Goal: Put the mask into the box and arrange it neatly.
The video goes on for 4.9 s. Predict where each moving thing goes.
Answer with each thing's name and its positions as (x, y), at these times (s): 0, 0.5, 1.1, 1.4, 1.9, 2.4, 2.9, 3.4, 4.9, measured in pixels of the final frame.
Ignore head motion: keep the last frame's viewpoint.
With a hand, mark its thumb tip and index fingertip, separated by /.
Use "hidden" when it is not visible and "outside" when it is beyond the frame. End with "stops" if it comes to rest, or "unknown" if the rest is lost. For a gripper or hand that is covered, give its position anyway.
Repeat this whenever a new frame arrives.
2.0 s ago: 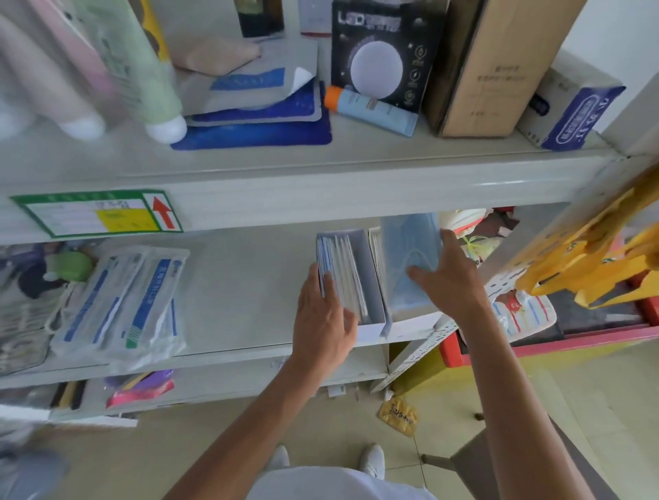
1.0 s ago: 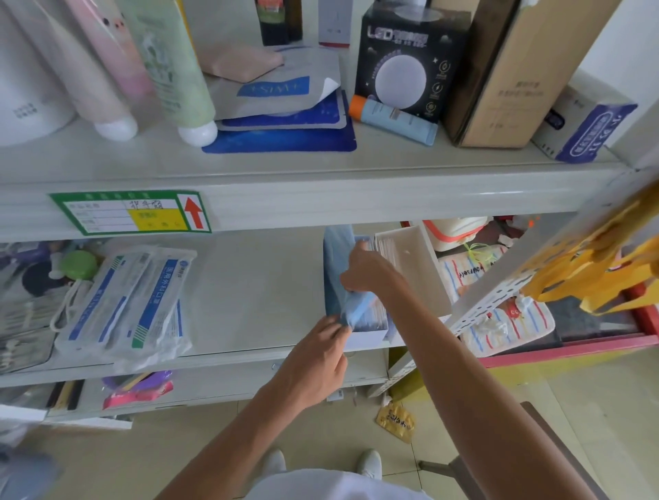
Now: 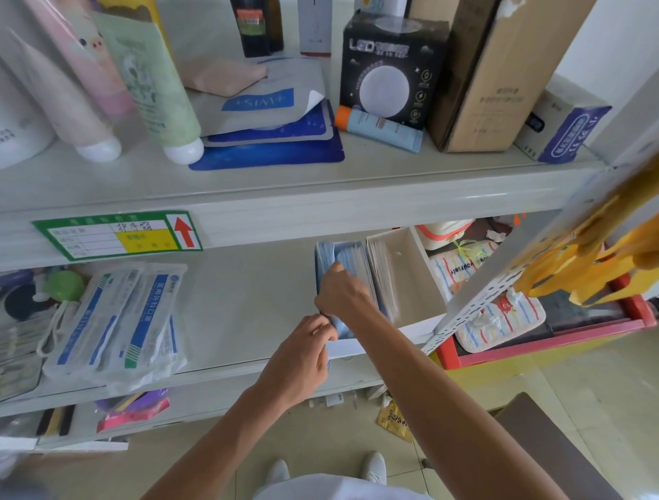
stack of blue masks: (332, 266) (310, 278) (304, 284) (303, 282) (302, 281) (304, 284) (305, 284) (303, 282) (307, 277)
stack of white masks: (358, 266) (341, 270) (331, 280) (330, 277) (328, 276) (327, 278) (330, 278) (332, 283) (408, 280)
open white and blue mask box: (348, 295) (330, 294) (325, 301) (325, 299) (325, 300) stops
left hand: (320, 345)/(333, 337) (352, 315)/(357, 293) (329, 323)/(327, 302) (327, 322)/(324, 295) (328, 324)/(322, 304) (325, 328)/(322, 305) (326, 325)/(332, 302) (323, 326)/(328, 307) (317, 320)/(322, 309)
right hand: (327, 294)/(339, 274) (367, 287)/(359, 279) (338, 299)/(352, 279) (342, 303)/(347, 278) (334, 301)/(354, 300) (332, 302)/(356, 308) (329, 310)/(352, 301) (349, 294)/(357, 295) (429, 256)/(430, 256)

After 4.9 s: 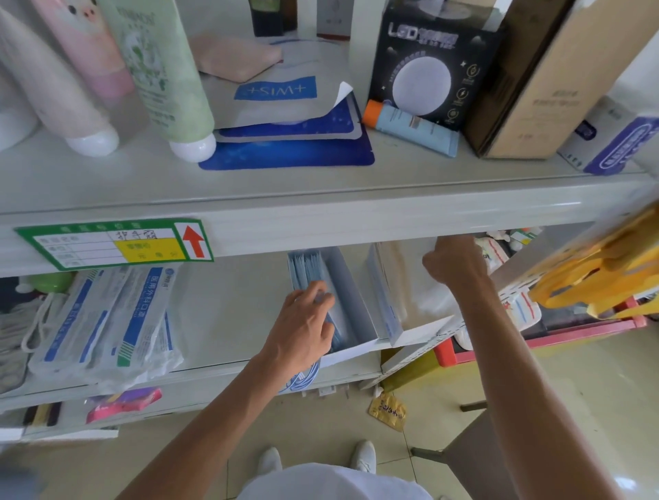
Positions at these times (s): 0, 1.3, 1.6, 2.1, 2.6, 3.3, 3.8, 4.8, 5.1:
stack of blue masks: (311, 276) (327, 289) (331, 290) (332, 288) (338, 288) (330, 292) (332, 301) (338, 293) (339, 289)
left hand: (321, 321)/(326, 309) (319, 319)/(301, 283) (317, 319)/(308, 285) (339, 327)/(325, 297) (321, 320)/(316, 304) (321, 293)/(312, 329) (316, 292)/(310, 324) (329, 308)/(331, 277) (329, 322)/(341, 302)
right hand: (439, 258)/(439, 258) (330, 319)/(354, 288) (331, 323)/(358, 290) (341, 332)/(365, 284) (333, 324)/(359, 309) (315, 326)/(320, 301) (347, 315)/(349, 345) (351, 290)/(356, 267) (357, 303)/(349, 291)

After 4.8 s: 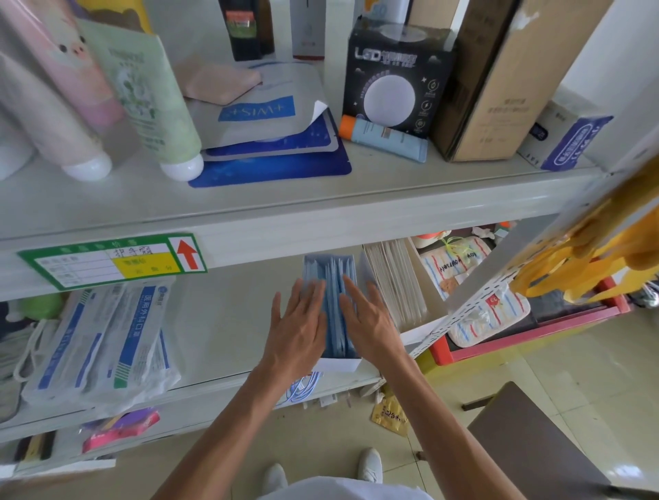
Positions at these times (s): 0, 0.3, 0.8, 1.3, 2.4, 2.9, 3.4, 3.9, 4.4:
pile of plastic-wrapped mask packs: (103, 343) (103, 343) (103, 343) (103, 343) (103, 341) (134, 326) (225, 310) (231, 308) (251, 316)
left hand: (322, 314)/(323, 284) (324, 328)/(334, 307) (320, 333)/(328, 314) (349, 320)/(333, 280) (108, 355)/(80, 338) (163, 345)/(138, 321) (239, 337)/(224, 312) (250, 358)/(229, 320) (252, 376)/(239, 332)
right hand: (343, 295)/(346, 272) (350, 307)/(341, 296) (351, 305)/(356, 322) (365, 278)/(371, 250) (170, 355)/(183, 332) (150, 326)/(175, 344) (290, 310)/(298, 314) (248, 338)/(250, 308) (287, 357)/(277, 317)

